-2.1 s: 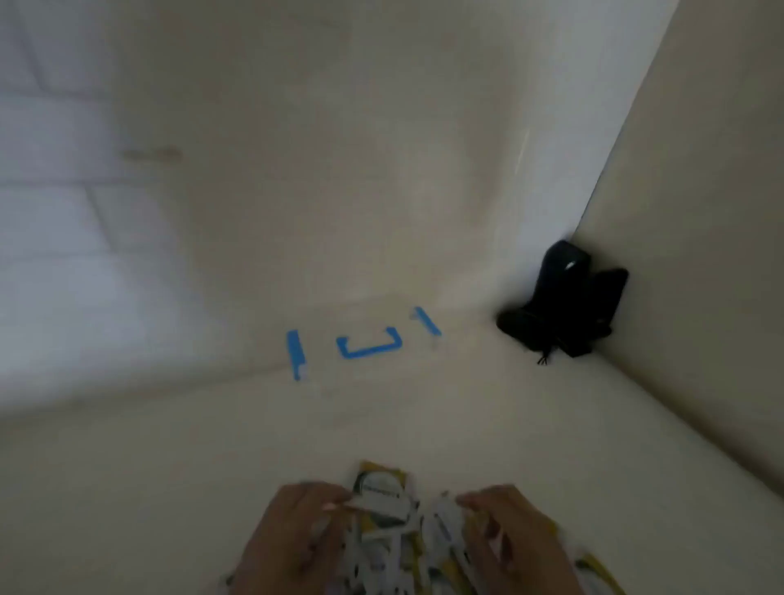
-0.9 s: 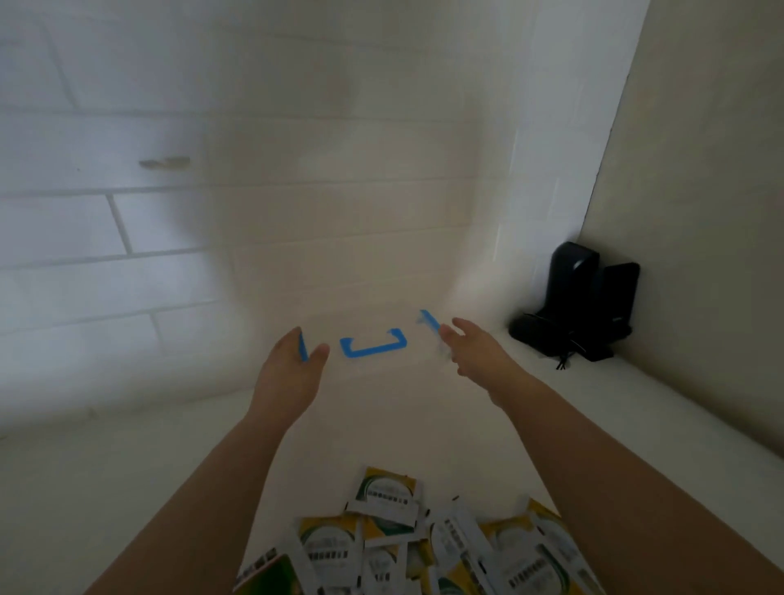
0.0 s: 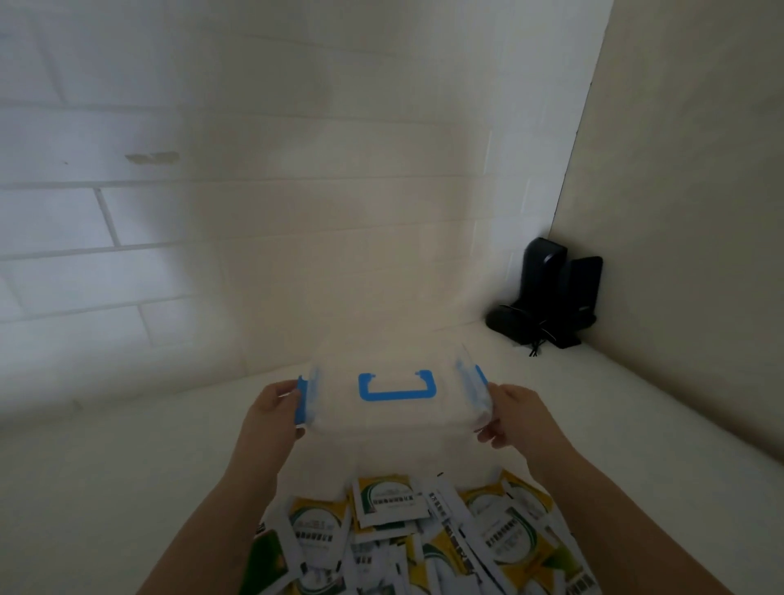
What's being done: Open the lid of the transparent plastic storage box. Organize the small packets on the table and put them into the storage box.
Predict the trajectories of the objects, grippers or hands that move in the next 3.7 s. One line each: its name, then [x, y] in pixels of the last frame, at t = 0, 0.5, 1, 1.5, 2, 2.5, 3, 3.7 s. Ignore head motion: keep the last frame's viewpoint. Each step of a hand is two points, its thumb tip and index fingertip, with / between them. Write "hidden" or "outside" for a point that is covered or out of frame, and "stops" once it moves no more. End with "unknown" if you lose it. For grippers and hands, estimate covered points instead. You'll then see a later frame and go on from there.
clear lid with blue handle: [396, 385] [392, 354] [510, 357] [560, 425] stops
green and white packet: [270, 558] [270, 558] [270, 558] [270, 558] [206, 577] [203, 574] stops
stack of yellow and white packets: hidden hidden hidden hidden hidden hidden [320, 511] [378, 524]
left hand: [297, 391]/[304, 379] [306, 360]/[303, 330] [347, 391]/[359, 347] [324, 572]/[326, 528] [342, 522]/[351, 502] [284, 500]/[292, 514] [306, 527]/[301, 535] [373, 505]/[372, 472]
right hand: [485, 385]/[476, 404] [477, 347]/[477, 334] [589, 350]/[584, 332] [624, 469]/[635, 456] [412, 544]/[401, 504] [413, 557]/[399, 542] [486, 465]/[473, 481] [407, 491]/[399, 474]

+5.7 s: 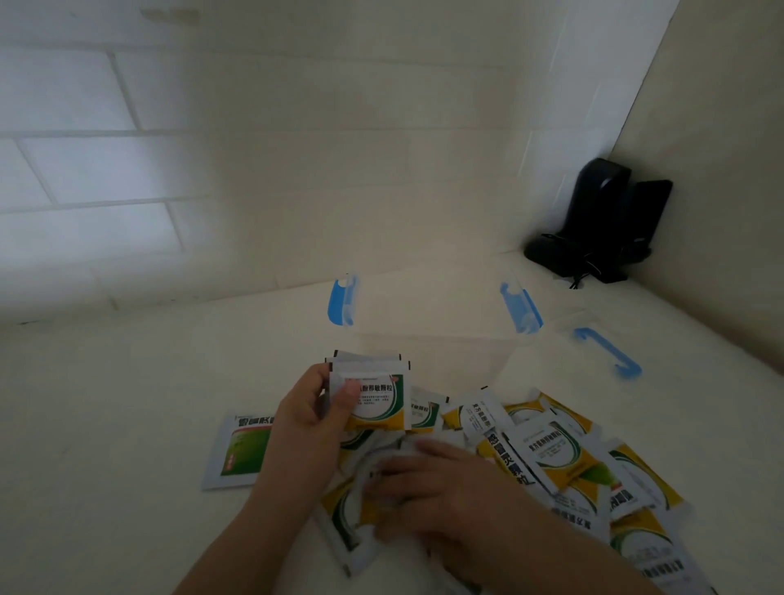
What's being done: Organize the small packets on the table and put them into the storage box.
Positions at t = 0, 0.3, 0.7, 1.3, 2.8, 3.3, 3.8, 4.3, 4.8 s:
stack of yellow and white packets: [370, 393] [375, 399] [410, 400] [403, 403] [401, 276] [392, 300] [393, 334] stops
left hand: [356, 376]/[365, 372] [362, 382]/[359, 363] [388, 399]/[404, 378] [388, 404]/[379, 344] [391, 264]/[404, 260] [380, 277]/[396, 280] [378, 292]/[398, 280] [385, 248]/[407, 249] [455, 454]/[447, 403]
right hand: [401, 531]/[369, 537] [441, 446]/[406, 422] [417, 435]/[388, 434] [416, 407]/[410, 382] [386, 302]/[405, 276] [383, 324]/[405, 317] [379, 308]/[391, 308] [425, 252]/[419, 250] [446, 488]/[449, 423]

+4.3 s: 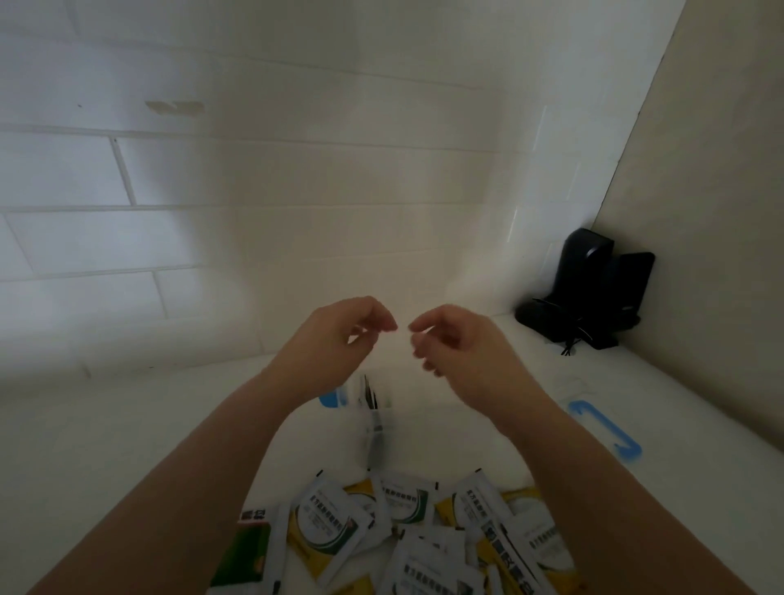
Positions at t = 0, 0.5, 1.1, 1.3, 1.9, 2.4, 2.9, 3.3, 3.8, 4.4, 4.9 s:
stack of yellow and white packets: hidden [427, 585] [414, 513] [373, 490] [403, 517] [424, 514] [398, 488] [404, 499] [450, 522] [436, 541] [412, 555]
left hand: [373, 326]/[395, 328] [446, 568]/[437, 499] [419, 515]/[404, 489] [370, 476]/[369, 456] [385, 487]/[412, 481] [447, 534]/[459, 520] [383, 484]/[402, 475] [385, 495]/[422, 497] [484, 585]/[481, 517] [408, 529]/[427, 488] [395, 543]/[404, 502]
right hand: [413, 334]/[407, 332] outside/[439, 523] [438, 556]/[434, 489] [491, 509]/[481, 489] outside/[410, 569] [507, 499]/[502, 490] outside/[417, 586] outside [475, 531]/[500, 489] [436, 556]/[437, 496] [400, 560]/[394, 509]

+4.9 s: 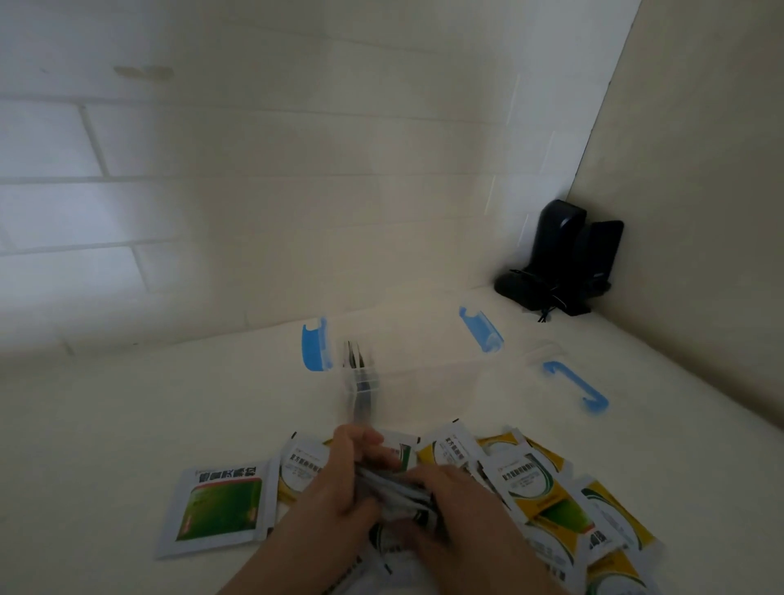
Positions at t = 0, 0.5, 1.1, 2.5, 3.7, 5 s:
stack of yellow and white packets: [397, 494] [414, 298] [396, 327] [391, 385] stops
left hand: [381, 486]/[388, 447] [396, 290]/[402, 275] [385, 318]/[394, 305] [376, 307]/[393, 307] [401, 347]/[413, 348] [380, 403]/[414, 412]
right hand: [387, 499]/[380, 456] [399, 304]/[422, 310] [381, 339]/[399, 331] [369, 351]/[394, 361] [390, 332]/[386, 339] [449, 484]/[445, 452]

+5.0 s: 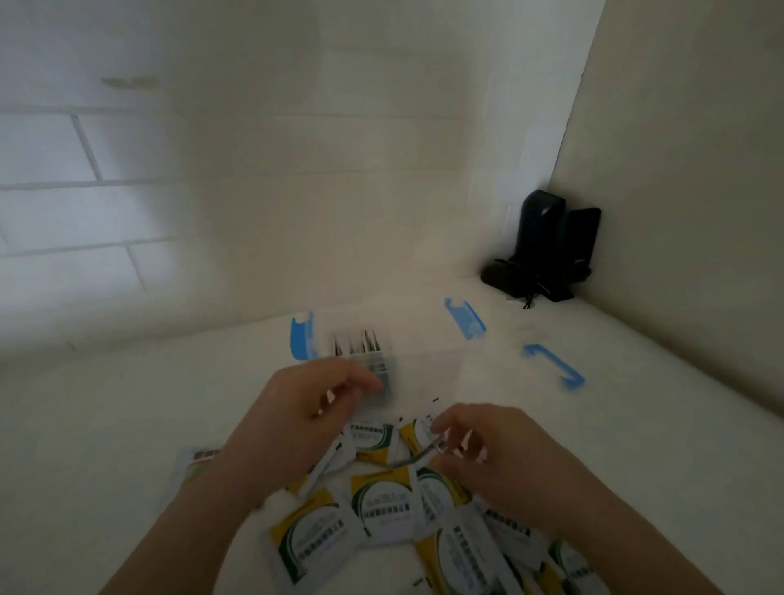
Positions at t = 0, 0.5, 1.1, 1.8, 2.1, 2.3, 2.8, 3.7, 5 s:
stack of yellow and white packets: hidden [378, 491] [422, 473] [386, 453] [387, 454] [414, 501] [407, 494] [323, 418] [333, 516]
left hand: [356, 383]/[385, 389] [404, 497]/[400, 418] [405, 450]/[411, 427] [387, 450]/[398, 429] [404, 462]/[416, 460] [426, 487]/[418, 484] [416, 490]/[428, 448] [320, 413]/[315, 394] [332, 513]/[325, 494]
right hand: [421, 455]/[419, 427] [437, 515]/[435, 436] [428, 469]/[438, 444] outside/[382, 577] [390, 532]/[398, 500] [391, 510]/[410, 458] [418, 474]/[423, 458] [288, 544]/[284, 499] [303, 550]/[332, 516]

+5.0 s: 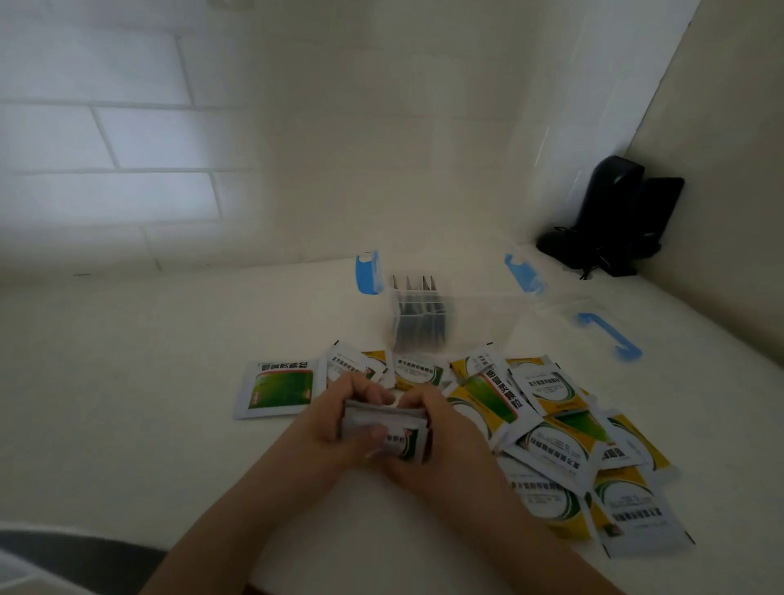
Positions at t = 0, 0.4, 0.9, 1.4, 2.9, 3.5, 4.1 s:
stack of yellow and white packets: [386, 431] [392, 423] [497, 216] [467, 258] [463, 313] stops
stack of yellow and white packets: [468, 417] [468, 417] [468, 417] [468, 417] [470, 438] [488, 421] [483, 429]
left hand: [391, 423]/[387, 405] [379, 424]/[380, 393] [481, 225]/[484, 208] [452, 261]/[465, 251] [453, 416]/[449, 404] [475, 403]/[493, 379] [470, 409]/[492, 409]
right hand: [364, 448]/[394, 423] [385, 433]/[404, 422] [481, 221]/[510, 222] [455, 284]/[461, 269] [455, 441]/[464, 369] [533, 433]/[548, 417] [578, 391]/[581, 356]

